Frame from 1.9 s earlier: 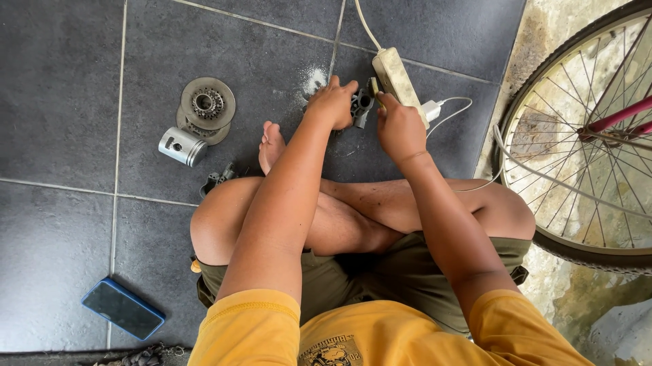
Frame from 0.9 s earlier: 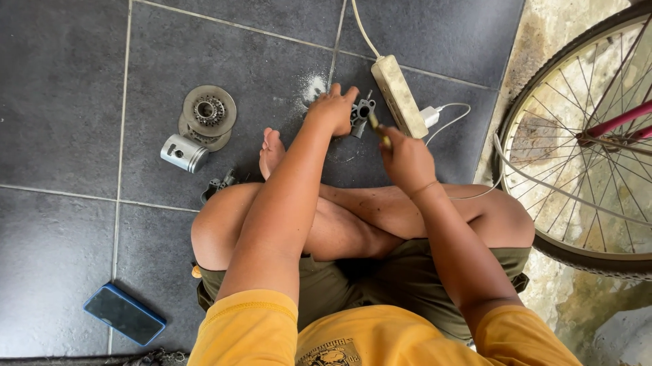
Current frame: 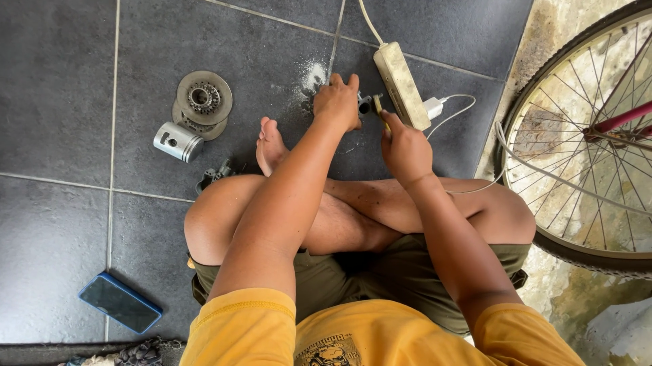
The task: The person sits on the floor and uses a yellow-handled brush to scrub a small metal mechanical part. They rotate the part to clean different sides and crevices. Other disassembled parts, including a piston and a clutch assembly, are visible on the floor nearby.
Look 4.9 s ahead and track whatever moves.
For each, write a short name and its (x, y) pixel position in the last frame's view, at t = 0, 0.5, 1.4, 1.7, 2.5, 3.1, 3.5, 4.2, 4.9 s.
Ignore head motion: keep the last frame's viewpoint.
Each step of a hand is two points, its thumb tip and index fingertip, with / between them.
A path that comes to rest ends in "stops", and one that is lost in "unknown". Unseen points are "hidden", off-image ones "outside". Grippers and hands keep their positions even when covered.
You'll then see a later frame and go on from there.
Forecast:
left hand: (355, 123)/(351, 79) (354, 123)/(351, 86) (357, 124)/(350, 89) (357, 125)/(351, 88) (353, 120)/(351, 88) (357, 124)/(352, 89) (358, 122)/(353, 92) (360, 125)/(352, 93) (357, 127)/(356, 86)
right hand: (387, 133)/(383, 114) (386, 130)/(382, 111) (388, 128)/(385, 111) (386, 117)/(388, 116) (385, 129)/(393, 127) (394, 112)/(386, 124) (390, 109)/(396, 120) (388, 104)/(393, 130) (385, 115)/(392, 120)

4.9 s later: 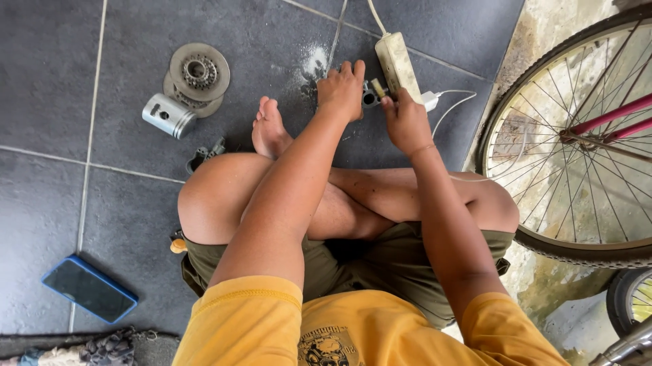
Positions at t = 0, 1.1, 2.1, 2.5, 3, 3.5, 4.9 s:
yellow-handled brush: (384, 99) (384, 98) (379, 122) (383, 113) (395, 113) (399, 106) (382, 99)
left hand: (356, 112)/(357, 70) (360, 125)/(347, 76) (357, 132)/(359, 90) (357, 129)/(363, 86) (359, 129)/(361, 87) (366, 133)/(356, 93) (365, 115)/(361, 71)
right hand: (385, 99)/(392, 106) (386, 104)/(381, 91) (389, 128)/(386, 125) (387, 116)/(385, 112) (402, 117)/(394, 107) (413, 128)/(407, 97) (391, 107)/(382, 91)

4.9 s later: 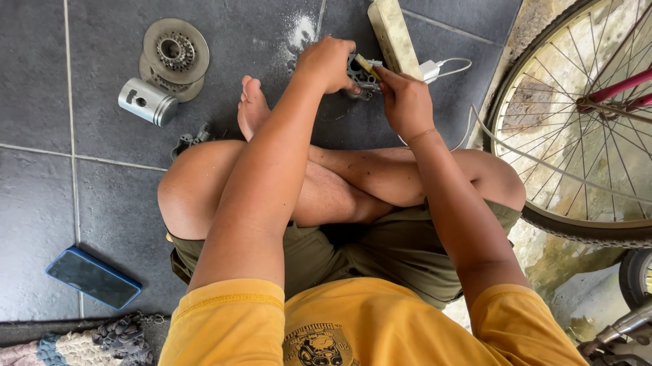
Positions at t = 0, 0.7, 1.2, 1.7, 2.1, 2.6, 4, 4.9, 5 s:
yellow-handled brush: (375, 74) (380, 78) (383, 78) (379, 77) (371, 66) (370, 73) (370, 90) (395, 81) (395, 81)
small gray metal carburetor body: (362, 77) (365, 75) (365, 75) (362, 80) (360, 74) (363, 78) (372, 83) stops
left hand: (357, 92)/(352, 43) (362, 89)/(353, 48) (360, 89)/(354, 50) (355, 88)/(355, 51) (358, 93)/(354, 57) (362, 94)/(355, 51) (352, 81)/(344, 91) (349, 73)/(343, 88) (351, 79)/(343, 81)
right hand: (385, 84)/(375, 65) (389, 79)/(389, 91) (375, 87)/(389, 93) (371, 85)/(381, 92) (376, 71)/(378, 84) (377, 71)/(375, 92) (385, 106)/(369, 90) (405, 94)/(393, 78) (404, 94)/(394, 79)

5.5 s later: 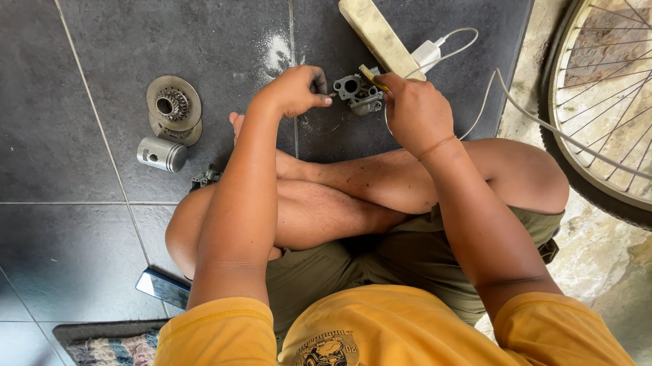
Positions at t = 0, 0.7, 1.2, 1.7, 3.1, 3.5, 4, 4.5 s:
right hand: (393, 97)/(380, 81) (387, 96)/(380, 83) (386, 97)/(378, 83) (385, 98)/(379, 84) (381, 100)/(377, 84) stops

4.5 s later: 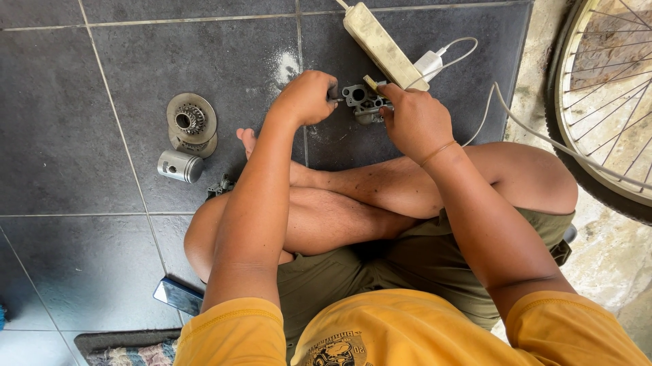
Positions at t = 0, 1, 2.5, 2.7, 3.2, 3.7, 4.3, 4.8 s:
yellow-handled brush: (379, 90) (366, 96) hidden (387, 80) (384, 88) (380, 90) stops
small gray metal carburetor body: (366, 102) (361, 103) (372, 98) (370, 100) (381, 95) stops
left hand: (335, 103)/(333, 103) (341, 122)/(334, 102) (364, 114)/(353, 101) (372, 122)/(359, 99) (376, 118)/(363, 93) (372, 116)/(365, 77) (378, 111)/(365, 91) (376, 112)/(361, 90)
right hand: (386, 110)/(383, 94) (386, 105)/(366, 93) (390, 94)/(386, 95) (381, 91)/(386, 93) (387, 86)/(412, 79) (390, 86)/(409, 86) (385, 84)/(406, 85) (382, 86)/(400, 83)

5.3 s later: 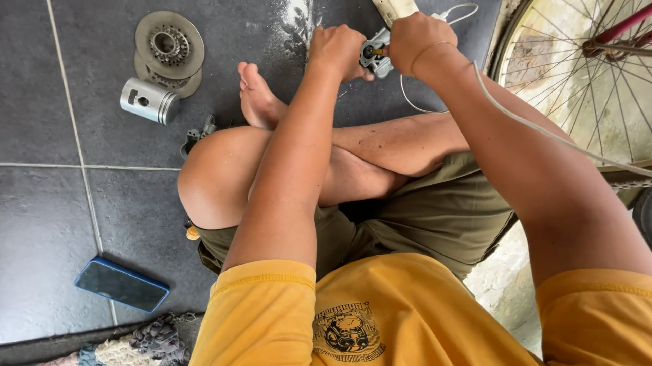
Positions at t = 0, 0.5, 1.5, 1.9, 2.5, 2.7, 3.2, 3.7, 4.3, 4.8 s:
yellow-handled brush: (383, 51) (378, 65) (385, 87) stops
small gray metal carburetor body: (376, 55) (370, 57) (371, 81) (370, 82) (374, 83) (374, 83) (375, 79) (376, 81) (373, 87) (378, 83)
left hand: (373, 79)/(354, 58) (379, 108)/(355, 92) (360, 101)/(367, 56) (361, 100)/(368, 57) (358, 97)/(371, 57) (358, 97)/(371, 58) (360, 96)/(367, 58) (359, 96)/(369, 58) stops
right hand: (384, 48)/(403, 49) (401, 60)/(407, 72) (414, 79)/(402, 89) (395, 79)/(403, 96) (401, 71)/(400, 82) (405, 68)/(402, 83) (411, 65)/(411, 79) (411, 74)/(416, 89) (396, 73)/(399, 86) (408, 72)/(409, 82)

